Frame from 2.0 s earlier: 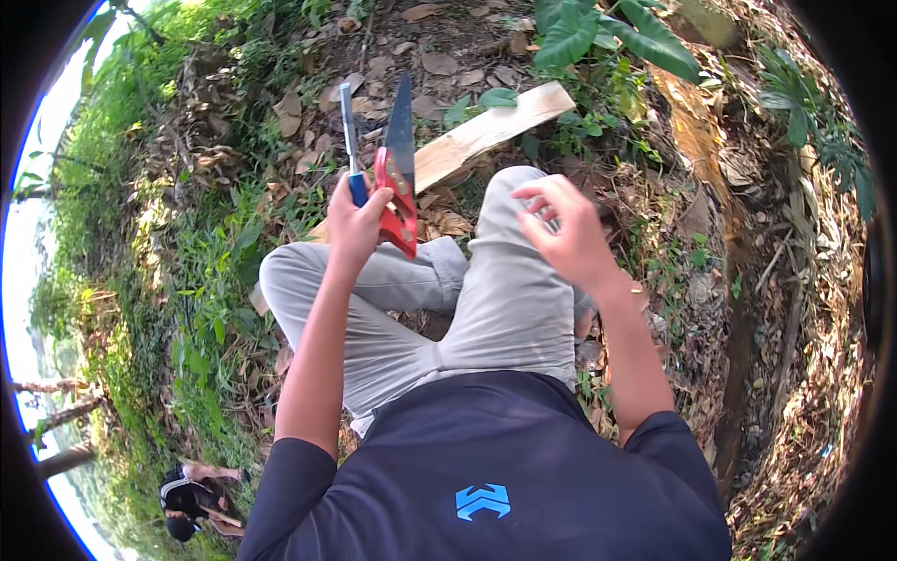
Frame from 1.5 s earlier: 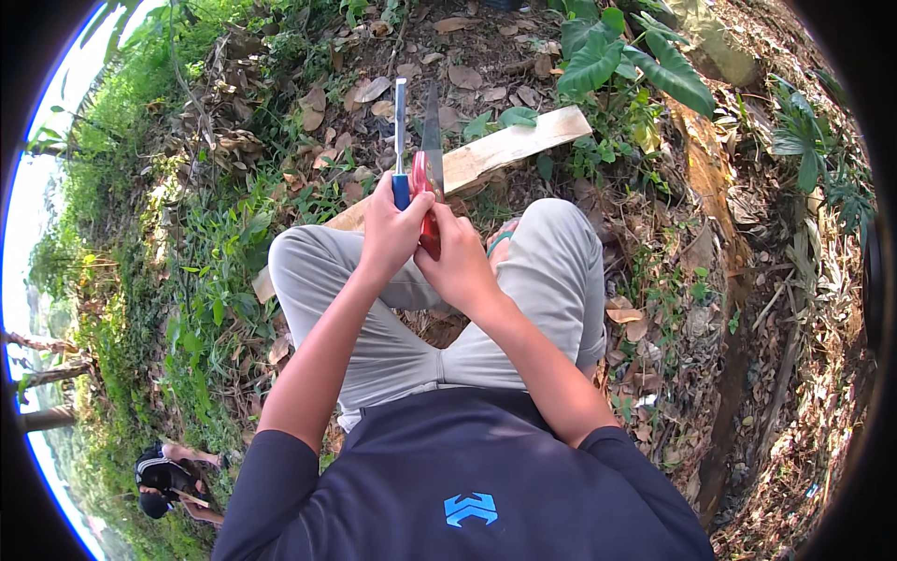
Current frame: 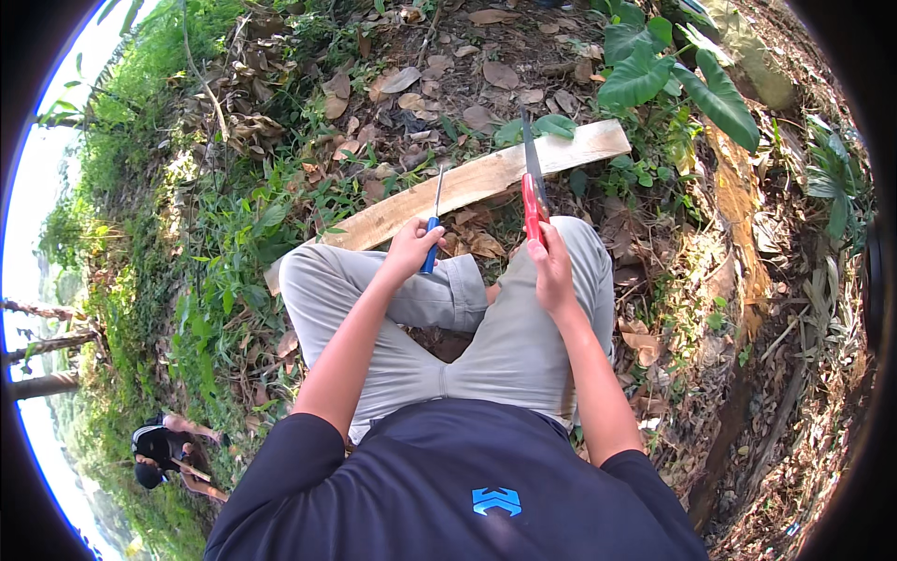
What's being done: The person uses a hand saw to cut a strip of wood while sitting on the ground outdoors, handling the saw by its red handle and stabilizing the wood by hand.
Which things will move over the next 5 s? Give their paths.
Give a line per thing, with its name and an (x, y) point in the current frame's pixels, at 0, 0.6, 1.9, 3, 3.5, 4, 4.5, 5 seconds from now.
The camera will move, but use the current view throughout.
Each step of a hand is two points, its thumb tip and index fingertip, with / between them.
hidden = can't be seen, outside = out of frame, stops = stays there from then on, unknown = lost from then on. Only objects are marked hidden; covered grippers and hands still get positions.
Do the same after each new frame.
hand saw with red handle: (533, 180) (567, 183) (555, 175) (555, 175) (562, 175) (561, 178) (508, 152) (507, 134)
chisel with blue handle: (435, 220) (469, 228) (469, 233) (454, 234) stops
long wooden plank: (443, 192) (443, 192) (443, 192) (456, 184) (459, 169) (465, 172) (442, 186) (442, 186)
short wooden block: hidden hidden hidden (491, 185) (491, 185) (491, 185) (491, 185) (476, 195)
left hand: (441, 227)/(434, 230) (453, 251)/(452, 234) (462, 247)/(462, 234) (412, 222)/(412, 184) (403, 204)/(418, 183) (428, 214)/(430, 186) (481, 255)/(487, 243) (446, 212)/(444, 186)
right hand: (533, 241)/(531, 229) (567, 235)/(555, 221) (561, 238)/(548, 223) (568, 240)/(549, 227) (577, 244)/(557, 224) (573, 235)/(554, 219) (502, 202)/(510, 185) (504, 204)/(509, 199)

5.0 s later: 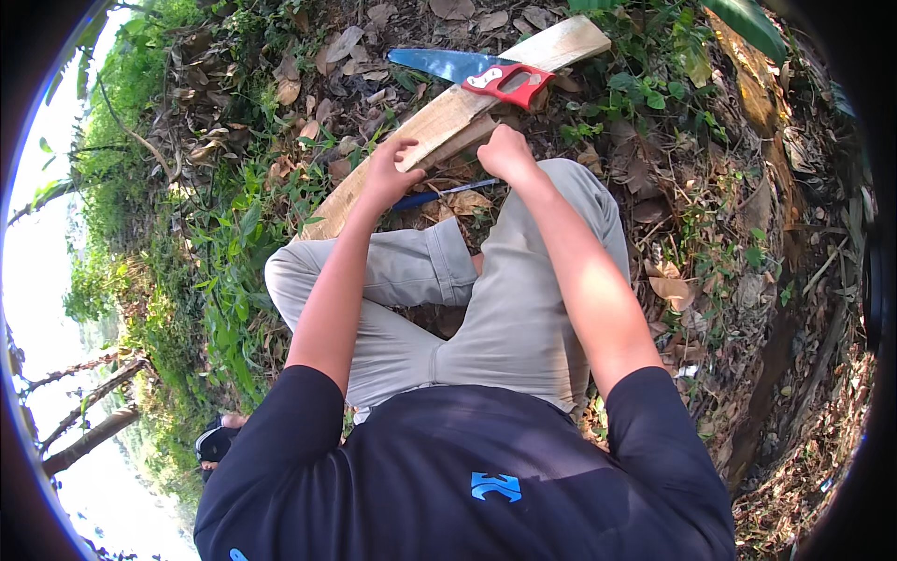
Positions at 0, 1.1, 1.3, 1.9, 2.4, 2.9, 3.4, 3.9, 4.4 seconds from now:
short wooden block: (448, 149) (445, 180) (456, 183) (377, 138) (384, 128) (415, 148) stops
left hand: (422, 173)/(415, 144) (444, 196)/(444, 155) (455, 205)/(452, 166) (428, 169)/(404, 132) (383, 168)/(368, 130) (396, 188)/(388, 161) (399, 173)/(391, 145) (408, 172)/(395, 146) (406, 181)/(395, 148)
right hand: (487, 150)/(495, 141) (482, 174)/(485, 185) (485, 188)/(490, 196) (370, 115)/(386, 110) (431, 97)/(438, 92) (478, 202)/(473, 194) (473, 197)/(469, 191) (470, 189)/(468, 183) (471, 195)/(468, 183)

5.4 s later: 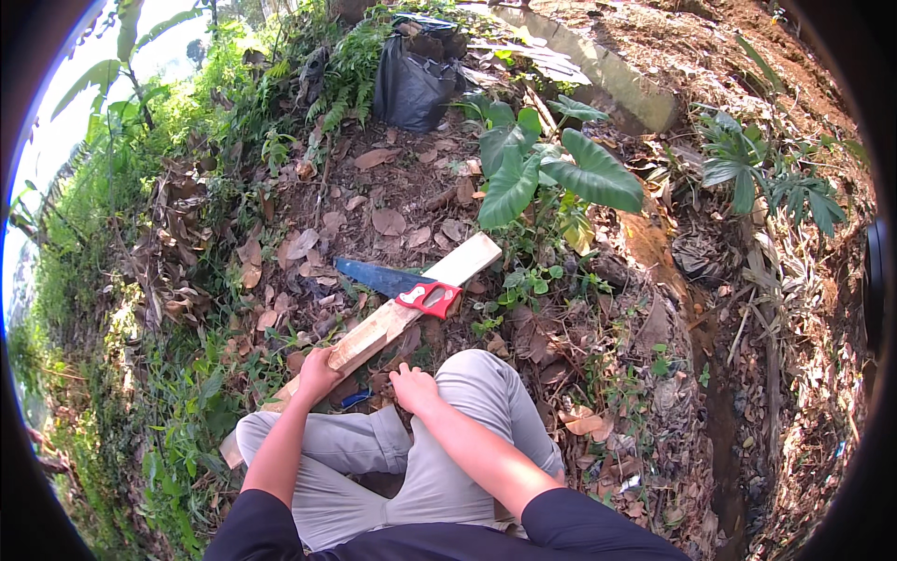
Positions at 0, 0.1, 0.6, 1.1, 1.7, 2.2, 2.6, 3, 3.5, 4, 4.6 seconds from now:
hand saw with red handle: (401, 286) (401, 286) (401, 286) (401, 286) (401, 286) (401, 286) (401, 286) (401, 286) (396, 283) (347, 356) (343, 385)
short wooden block: (357, 345) (357, 344) (361, 341) (357, 342) (360, 343) (349, 348) (349, 348) (351, 347) (352, 348) (342, 356) (350, 351)
left hand: (342, 375)/(334, 349) (342, 376)/(333, 349) (349, 379)/(338, 348) (343, 382)/(331, 354) (344, 376)/(334, 349) (318, 389)/(306, 358) (310, 385)/(296, 360) (305, 383)/(294, 368) (301, 388)/(294, 367) (306, 396)/(304, 370) (298, 384)/(283, 365)
right hand: (405, 390)/(398, 380) (404, 389)/(398, 378) (405, 387)/(400, 376) (408, 389)/(398, 374) (408, 383)/(404, 368) (402, 369)/(399, 361) (419, 335)/(417, 324) (403, 317)/(396, 303) (446, 308)/(441, 299) (379, 396)/(384, 396) (376, 426)/(382, 418)

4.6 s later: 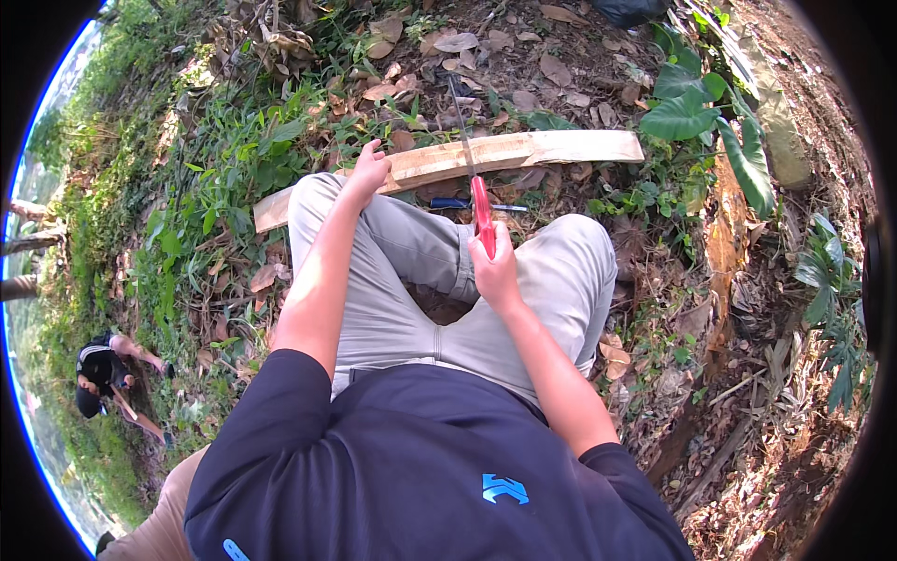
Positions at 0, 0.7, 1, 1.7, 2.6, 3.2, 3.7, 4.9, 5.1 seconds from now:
hand saw with red handle: (474, 175) (469, 182) (468, 182) (468, 185) (469, 184) (470, 185) (471, 183) (492, 168) (498, 165)
left hand: (389, 163)/(378, 139) (399, 163)/(397, 142) (399, 164)/(399, 144) (405, 169)/(412, 153) (417, 179)/(422, 167) (433, 182)/(429, 149) (431, 182)/(431, 153) (431, 184)/(429, 153) (432, 190)/(430, 158)

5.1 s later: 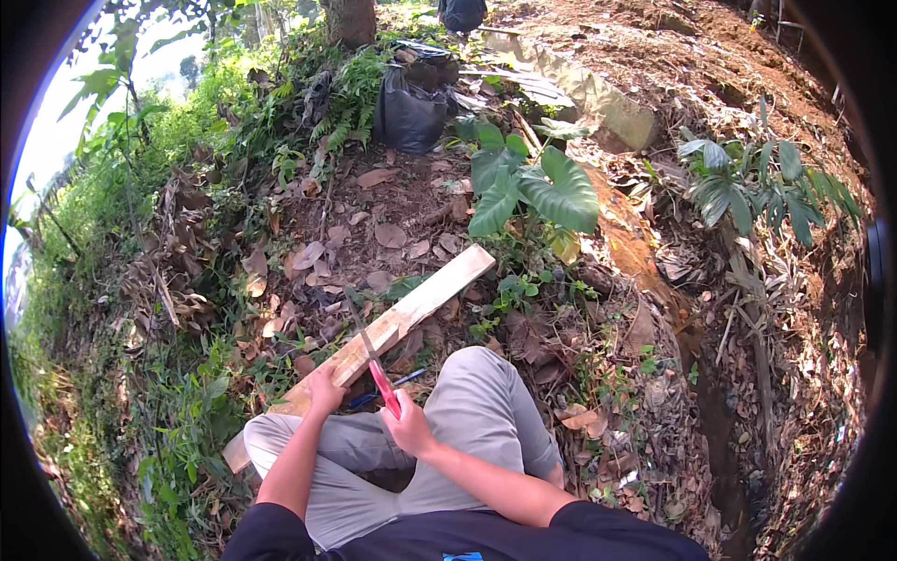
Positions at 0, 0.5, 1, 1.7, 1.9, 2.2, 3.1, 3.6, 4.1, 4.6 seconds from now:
hand saw with red handle: (371, 359) (376, 358) (408, 341) (405, 281) (412, 264) (410, 246) (392, 237) stops
long wooden plank: (360, 351) (360, 351) (360, 351) (360, 351) (360, 351) (360, 351) (360, 351) (350, 337) (340, 343) (344, 344)
short wooden block: (360, 352) (392, 367) stops
left hand: (349, 392)/(335, 367) (373, 395)/(361, 372) (363, 384)/(358, 370) (385, 404)/(383, 391) (375, 421)/(376, 411) (375, 439)/(379, 431) (375, 439)/(379, 431) (374, 438)/(376, 432) (372, 444)/(374, 439) (370, 447)/(373, 441)
right hand: (384, 407)/(392, 402) (383, 405)/(392, 398) (429, 385)/(434, 383) (431, 311)/(435, 303) (437, 291)/(439, 283) (443, 256)/(446, 253) (429, 299)/(395, 303) (417, 286)/(399, 285) (399, 288)/(382, 284) (401, 292)/(386, 287)

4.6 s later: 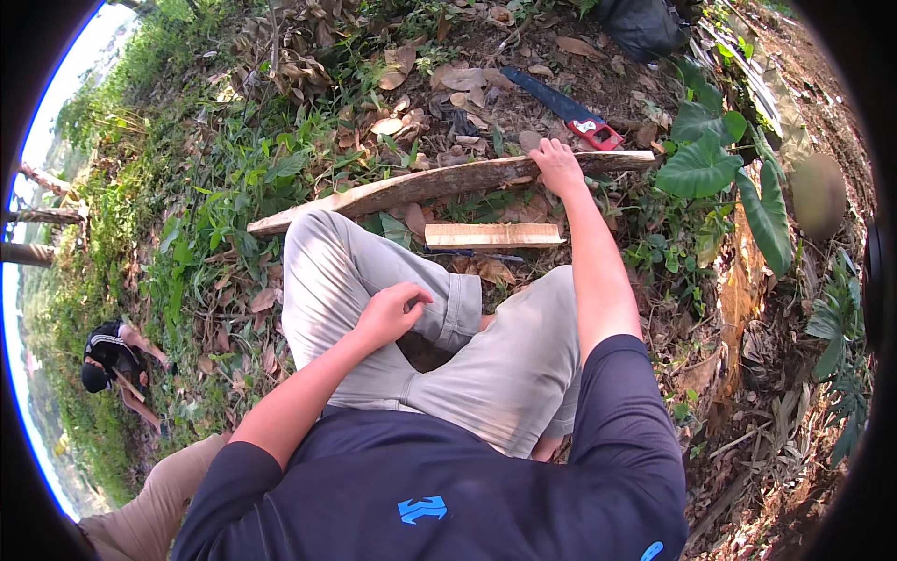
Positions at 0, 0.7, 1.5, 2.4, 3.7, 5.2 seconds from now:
hand saw with red handle: (568, 111) (568, 111) (568, 111) (568, 111) (568, 111) (567, 194)
long wooden plank: (448, 181) (456, 192) (465, 199) (472, 206) (464, 213) (449, 216)
left hand: (420, 306)/(427, 301) (421, 305)/(426, 300) (425, 216)/(427, 191) (418, 232)/(428, 211) (432, 251)/(436, 218) (274, 193)/(276, 188)
right hand: (545, 168)/(534, 153) (548, 185)/(531, 175) (532, 197)/(521, 192) (529, 210)/(520, 202) (600, 209)/(606, 186) (560, 244)/(573, 234)

